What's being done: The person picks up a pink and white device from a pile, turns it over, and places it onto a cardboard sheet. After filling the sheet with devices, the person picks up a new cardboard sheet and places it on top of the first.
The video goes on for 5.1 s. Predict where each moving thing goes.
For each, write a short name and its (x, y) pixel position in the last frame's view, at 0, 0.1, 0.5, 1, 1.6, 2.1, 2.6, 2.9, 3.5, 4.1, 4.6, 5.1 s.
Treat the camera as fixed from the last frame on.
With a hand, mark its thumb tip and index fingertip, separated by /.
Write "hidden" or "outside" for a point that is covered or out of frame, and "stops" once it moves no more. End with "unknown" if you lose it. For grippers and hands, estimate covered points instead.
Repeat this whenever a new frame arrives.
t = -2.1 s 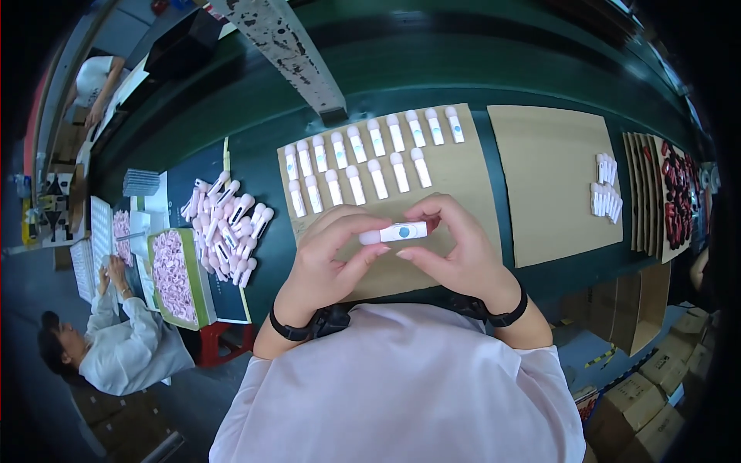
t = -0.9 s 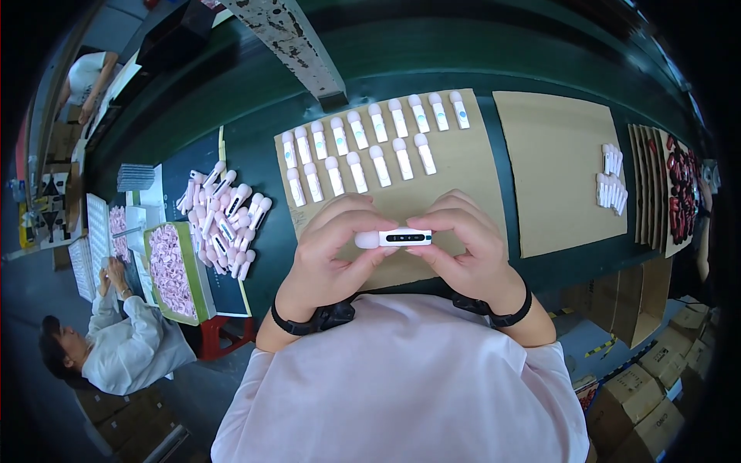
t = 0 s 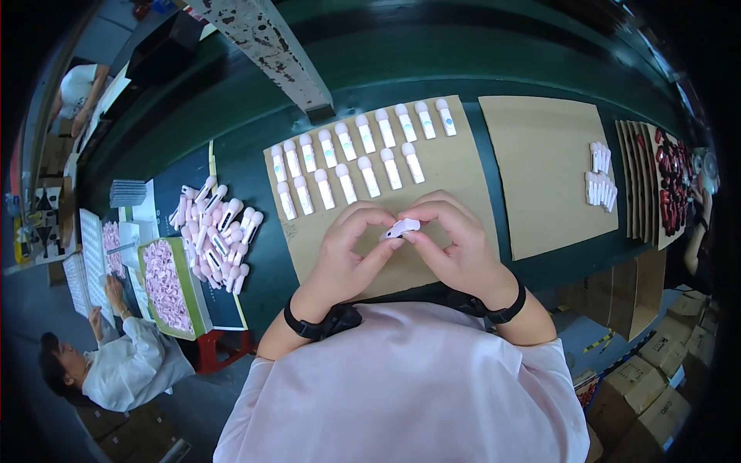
pink and white wand device: (401, 229) (405, 219) (440, 179) (436, 160) stops
pink and white wand device: hidden hidden hidden hidden (600, 155) (564, 146) (483, 215) (407, 242) (397, 251) (395, 257) (405, 243) (442, 164)
pink and white wand device: hidden hidden hidden hidden (587, 150) (528, 151) stops
left hand: (396, 245)/(392, 224) (395, 245)/(391, 223) (380, 263)/(383, 240) (373, 266)/(379, 242) (371, 261)/(375, 238) (371, 249)/(371, 223) (382, 243)/(382, 215) (384, 252)/(387, 226) (387, 257)/(385, 233) (384, 260)/(383, 242) (392, 252)/(391, 231) (370, 267)/(365, 246)
right hand: (413, 232)/(409, 217) (420, 222)/(415, 206) (449, 197)/(446, 186) (459, 175)/(460, 159) (590, 162)/(596, 163) (557, 153)/(563, 149) (474, 225)/(479, 205) (414, 252)/(415, 229) (410, 255)/(410, 234) (407, 260)/(406, 235) (416, 251)/(415, 232) (471, 183)/(468, 169)

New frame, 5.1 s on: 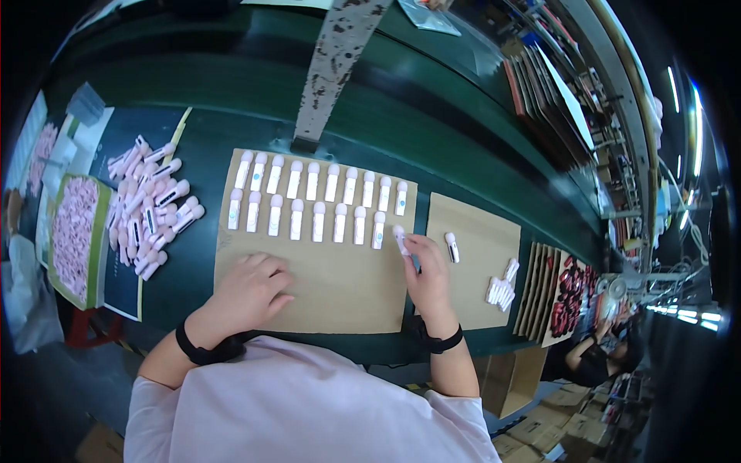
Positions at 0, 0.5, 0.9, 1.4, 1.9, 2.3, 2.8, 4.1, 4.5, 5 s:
pink and white wand device: (452, 247) (452, 247) (457, 246) (380, 280) (337, 280) (337, 284) (337, 289) (311, 282) (227, 262) (230, 264)
left hand: (288, 303)/(290, 283) (279, 317)/(287, 291) (276, 306)/(283, 282) (314, 295)/(317, 272) (320, 288)/(327, 269) (323, 291)/(329, 270) (325, 294)/(331, 278) (307, 294)/(305, 282) (232, 275)/(232, 261) (233, 285)/(236, 266)
right hand: (400, 259)/(403, 247) (400, 260)/(402, 249) (453, 250)/(463, 241) (393, 286)/(400, 276) (343, 296)/(351, 274) (346, 294)/(357, 276) (345, 298)/(357, 281) (339, 279)/(338, 263) (346, 303)/(344, 285) (345, 303)/(342, 289)

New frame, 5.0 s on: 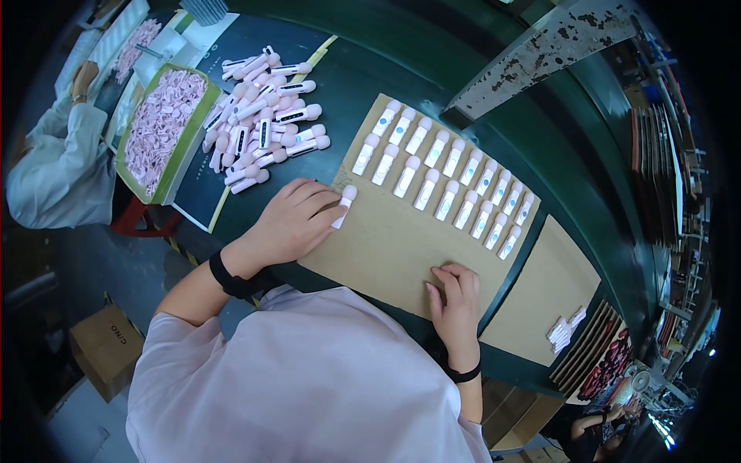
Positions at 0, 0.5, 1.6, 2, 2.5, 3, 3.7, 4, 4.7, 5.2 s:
pink and white wand device: hidden hidden (565, 276) (452, 257) (436, 257) (431, 267) (410, 206) (238, 135) hidden hidden
pink and white wand device: hidden hidden (565, 277) (451, 267) (487, 282) (481, 305) (457, 278) (485, 276) (460, 273) (437, 267)
left hand: (332, 227)/(343, 210) (332, 218)/(346, 195) (353, 213)/(370, 195) (427, 264)/(447, 230) (415, 258)/(431, 243) (418, 272)/(435, 256) (404, 217)/(411, 195) (238, 118)/(226, 90) (374, 201)/(381, 170) (424, 273)/(434, 254)
right hand: (434, 287)/(439, 272) (438, 287)/(445, 274) (555, 288)/(562, 278) (440, 280)/(453, 253) (456, 280)/(468, 261) (438, 285)/(456, 271) (444, 275)/(463, 261) (475, 277)/(484, 267) (454, 276)/(465, 262) (441, 275)/(457, 261)

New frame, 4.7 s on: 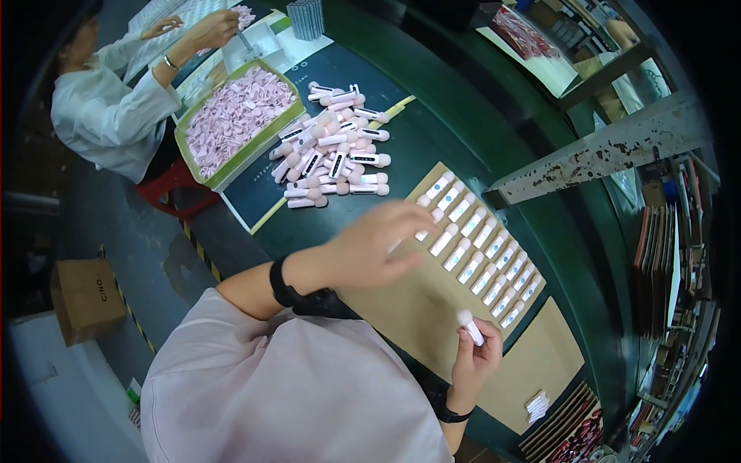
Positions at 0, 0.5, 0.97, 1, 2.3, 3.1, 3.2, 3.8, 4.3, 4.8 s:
pink and white wand device: (471, 328) (459, 316) (453, 321) (454, 321) (410, 281) (408, 255) (409, 255) stops
pink and white wand device: hidden hidden hidden hidden hidden hidden hidden (536, 397) (531, 366) (451, 319)
left hand: (417, 252)/(431, 228) (444, 320)/(456, 307) (436, 326)/(451, 310) (436, 326)/(451, 311) (387, 285)/(394, 266) (370, 265)/(381, 243) (368, 264)/(381, 242) (373, 236)/(384, 226) (392, 255)/(404, 248) (434, 319)/(453, 304)
right hand: (461, 331)/(473, 320) (454, 326)/(470, 317) (445, 334)/(462, 321) (444, 335)/(462, 322) (415, 293)/(422, 282) (395, 278)/(402, 266) (399, 283)/(409, 270) (529, 392)/(534, 394) (520, 377)/(526, 378) (452, 333)/(472, 327)

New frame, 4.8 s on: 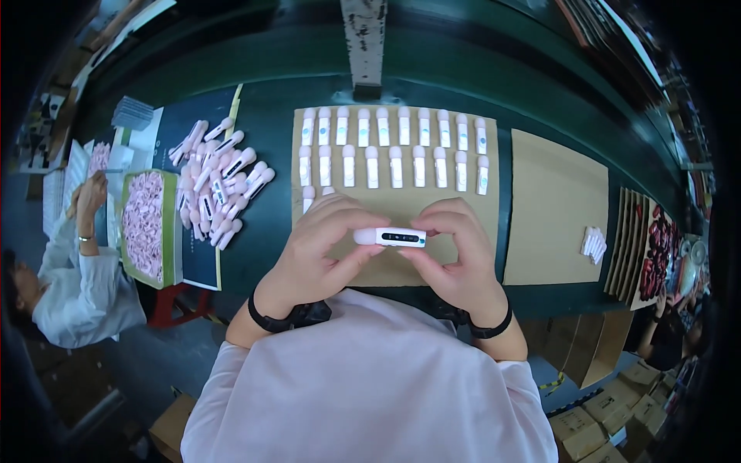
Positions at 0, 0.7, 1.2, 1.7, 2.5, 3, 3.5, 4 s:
pink and white wand device: (390, 237) (383, 254) (388, 237) (384, 228) (366, 232) (347, 220) (349, 201) (349, 201)
left hand: (377, 249)/(379, 222) (377, 264)/(382, 242) (384, 253)/(385, 234) (377, 245)/(374, 230) (326, 241)/(314, 210) (317, 238)/(302, 202) (306, 233)/(294, 202) (290, 219)/(285, 206)
right hand: (409, 247)/(417, 230) (401, 265)/(411, 241) (402, 249)/(405, 225) (387, 234)/(387, 219) (374, 237)/(371, 220) (359, 245)/(353, 231) (401, 225)/(402, 207) (579, 249)/(586, 249)

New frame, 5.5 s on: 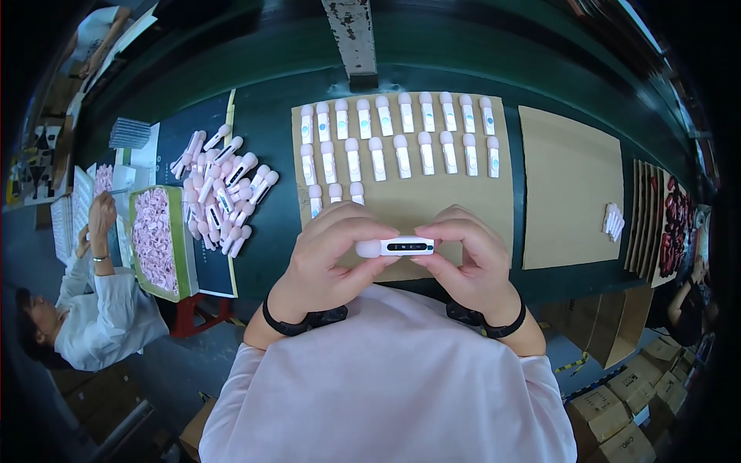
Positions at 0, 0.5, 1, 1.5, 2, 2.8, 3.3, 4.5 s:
pink and white wand device: (395, 247) (415, 231) (406, 223) (399, 220) (393, 225) (379, 236) (380, 237) hidden
left hand: (391, 258)/(391, 234) (406, 242)/(405, 221) (399, 233)/(399, 213) (396, 225)/(389, 218) (391, 240)/(381, 215) (383, 247)/(376, 222) (382, 251)/(376, 226) (280, 227)/(278, 216)
right hand: (413, 257)/(419, 233) (427, 244)/(434, 223) (421, 234)/(422, 216) (412, 229)/(413, 213) (411, 237)/(417, 213) unknown

